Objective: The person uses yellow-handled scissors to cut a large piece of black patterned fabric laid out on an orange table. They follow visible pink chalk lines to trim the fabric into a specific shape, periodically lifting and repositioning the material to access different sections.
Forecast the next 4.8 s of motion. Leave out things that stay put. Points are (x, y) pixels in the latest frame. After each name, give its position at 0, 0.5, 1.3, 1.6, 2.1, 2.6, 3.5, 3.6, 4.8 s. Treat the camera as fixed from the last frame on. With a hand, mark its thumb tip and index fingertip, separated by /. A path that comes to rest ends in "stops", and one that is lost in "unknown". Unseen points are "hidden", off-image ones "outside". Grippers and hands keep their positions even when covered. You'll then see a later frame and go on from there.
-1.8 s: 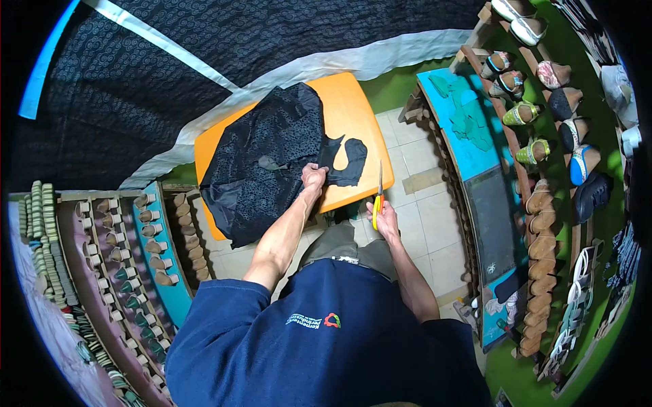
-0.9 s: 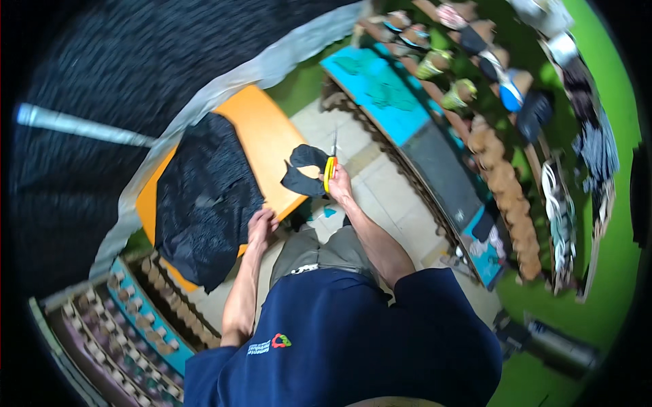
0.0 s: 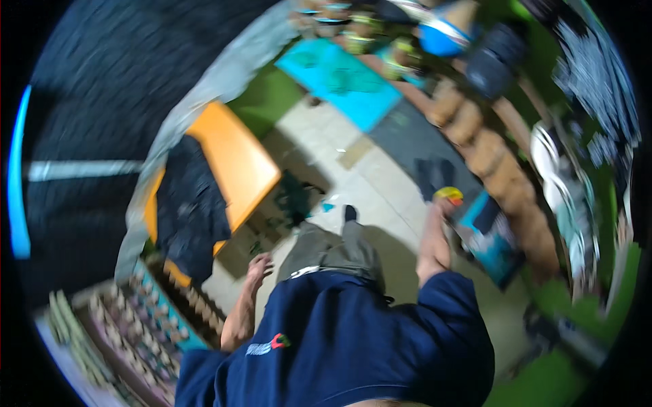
yellow and orange handled scissors: (449, 195) (357, 187) (218, 185) (230, 151) (254, 198) (276, 194) (202, 199) (200, 196) (263, 125)
curved dark grey pattern piece: hidden hidden (215, 194) (222, 169) (239, 216) (258, 216) hidden hidden hidden
left hand: (268, 258)/(270, 254) (249, 258)/(246, 255) (207, 263)/(196, 262) (186, 264)/(178, 261) (225, 221)/(232, 210) (243, 217)/(244, 215) (201, 248)/(191, 242) (204, 248)/(193, 241) (189, 218)/(182, 211)
right hand: (449, 191)/(447, 199) (357, 199)/(360, 184) (227, 190)/(222, 180) (223, 170)/(229, 162) (247, 208)/(249, 204) (260, 214)/(270, 200) (210, 211)/(209, 194) (209, 208)/(207, 193) (256, 139)/(261, 137)

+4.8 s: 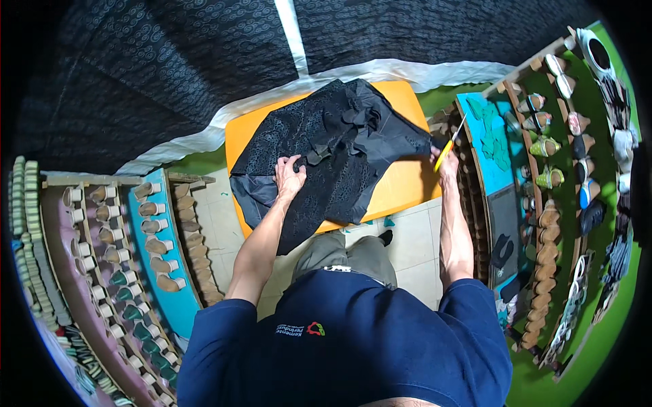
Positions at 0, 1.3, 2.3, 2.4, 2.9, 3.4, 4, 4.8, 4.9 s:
yellow and orange handled scissors: (449, 146) (384, 122) (418, 168) (411, 163) (388, 167) (378, 173) (396, 171) (385, 214) (386, 213)
curved dark grey pattern piece: hidden (365, 138) (388, 190) (383, 193) (360, 210) (356, 208) (364, 192) (350, 157) (361, 163)
left hand: (306, 169)/(301, 157) (346, 163)/(343, 160) (387, 191)/(388, 167) (375, 183)/(374, 158) (350, 196)/(347, 180) (356, 193)/(360, 176) (362, 180)/(362, 167) (362, 169)/(355, 142) (371, 172)/(364, 142)
right hand: (435, 150)/(438, 152) (368, 131)/(378, 129) (405, 190)/(405, 169) (400, 190)/(398, 171) (380, 195)/(383, 179) (368, 195)/(373, 182) (371, 185)/(381, 176) (374, 221)/(382, 223) (376, 223)/(386, 225)

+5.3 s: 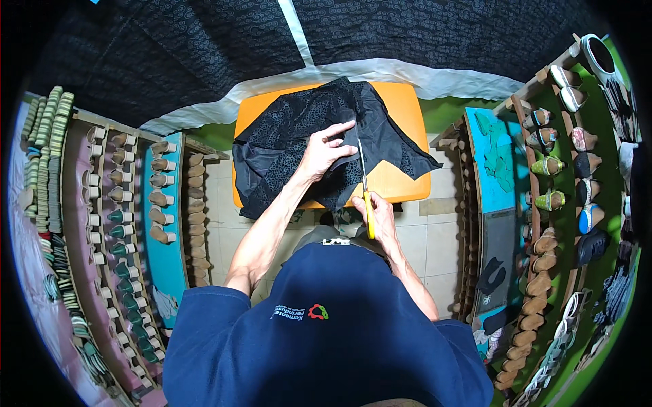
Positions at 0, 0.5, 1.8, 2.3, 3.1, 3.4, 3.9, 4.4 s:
yellow and orange handled scissors: (366, 190) (367, 188) (367, 180) (369, 180) (373, 176) stops
curved dark grey pattern piece: (345, 141) (346, 137) (350, 137) (351, 134) (355, 140) (356, 141) (358, 142) (361, 144)
right hand: (351, 198)/(363, 208) (351, 197)/(365, 206) (353, 189)/(366, 202) (356, 189)/(366, 201) (359, 184)/(367, 196) stops

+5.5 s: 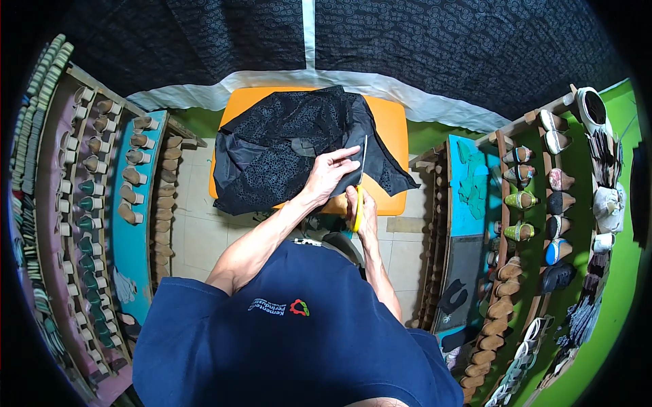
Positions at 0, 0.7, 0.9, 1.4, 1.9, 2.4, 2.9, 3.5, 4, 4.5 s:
yellow and orange handled scissors: (361, 184) (361, 183) (363, 186) (349, 200) (347, 191) (348, 189) (350, 187) (351, 185) (352, 190) (343, 197)
curved dark grey pattern piece: (352, 158) (352, 160) (353, 160) (330, 134) (336, 143) (337, 144) (339, 143) (340, 142) (335, 149) (321, 157)
left hand: (357, 166)/(359, 150) (356, 169)/(358, 151) (352, 171)/(354, 150) (333, 148)/(335, 131) (344, 158)/(344, 135) (344, 156)/(344, 132) (347, 158)/(346, 132) (347, 157)/(346, 134) (339, 151)/(341, 137) (326, 163)/(341, 140)
right hand: (348, 187)/(350, 201) (347, 187)/(353, 206) (350, 187)/(353, 207) (336, 205)/(340, 214) (332, 194)/(337, 206) (333, 195)/(343, 210) (335, 191)/(342, 204) (336, 190)/(344, 206) (343, 193)/(339, 206) (337, 201)/(336, 215)

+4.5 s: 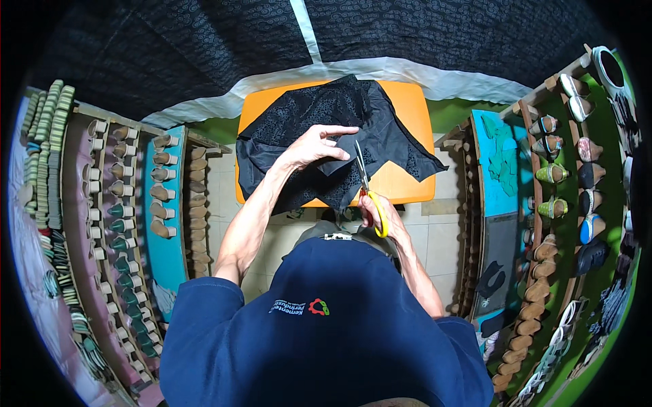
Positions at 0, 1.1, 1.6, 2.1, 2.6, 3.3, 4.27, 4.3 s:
yellow and orange handled scissors: (368, 190) (369, 186) (370, 185) (371, 182) (375, 180) stops
curved dark grey pattern piece: (340, 153) (343, 153) (346, 155) (349, 158) (355, 156) (351, 153) stops
left hand: (346, 158)/(358, 132) (348, 159)/(360, 133) (350, 149)/(353, 136) (355, 152)/(357, 141) (359, 150)/(360, 139) (355, 149)/(358, 135) stops
right hand: (362, 195)/(363, 209) (362, 193)/(364, 206) (363, 191)/(364, 204) (370, 184)/(362, 201) stops

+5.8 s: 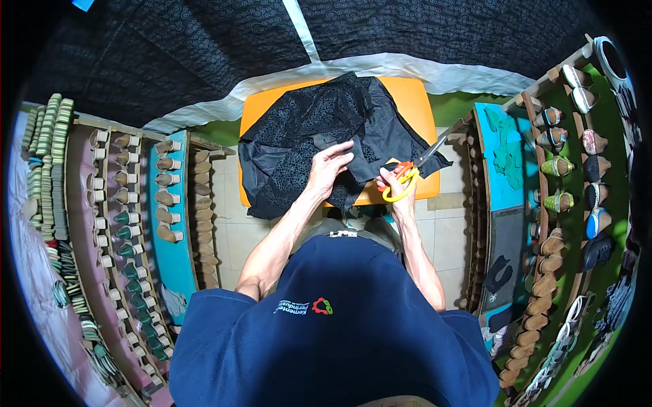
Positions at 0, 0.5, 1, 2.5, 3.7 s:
yellow and orange handled scissors: (412, 171) (416, 172) (416, 171) (500, 269) (352, 143)
curved dark grey pattern piece: (362, 165) (367, 169) (369, 175) (538, 255) (506, 234)
left hand: (351, 158)/(349, 141) (356, 173)/(355, 148) (356, 182)/(355, 154) (502, 235)/(507, 211) (306, 175)/(286, 156)
right hand: (384, 171)/(396, 169) (384, 175)/(401, 170) (385, 177)/(401, 168) (492, 255)/(495, 258) (354, 155)/(359, 139)

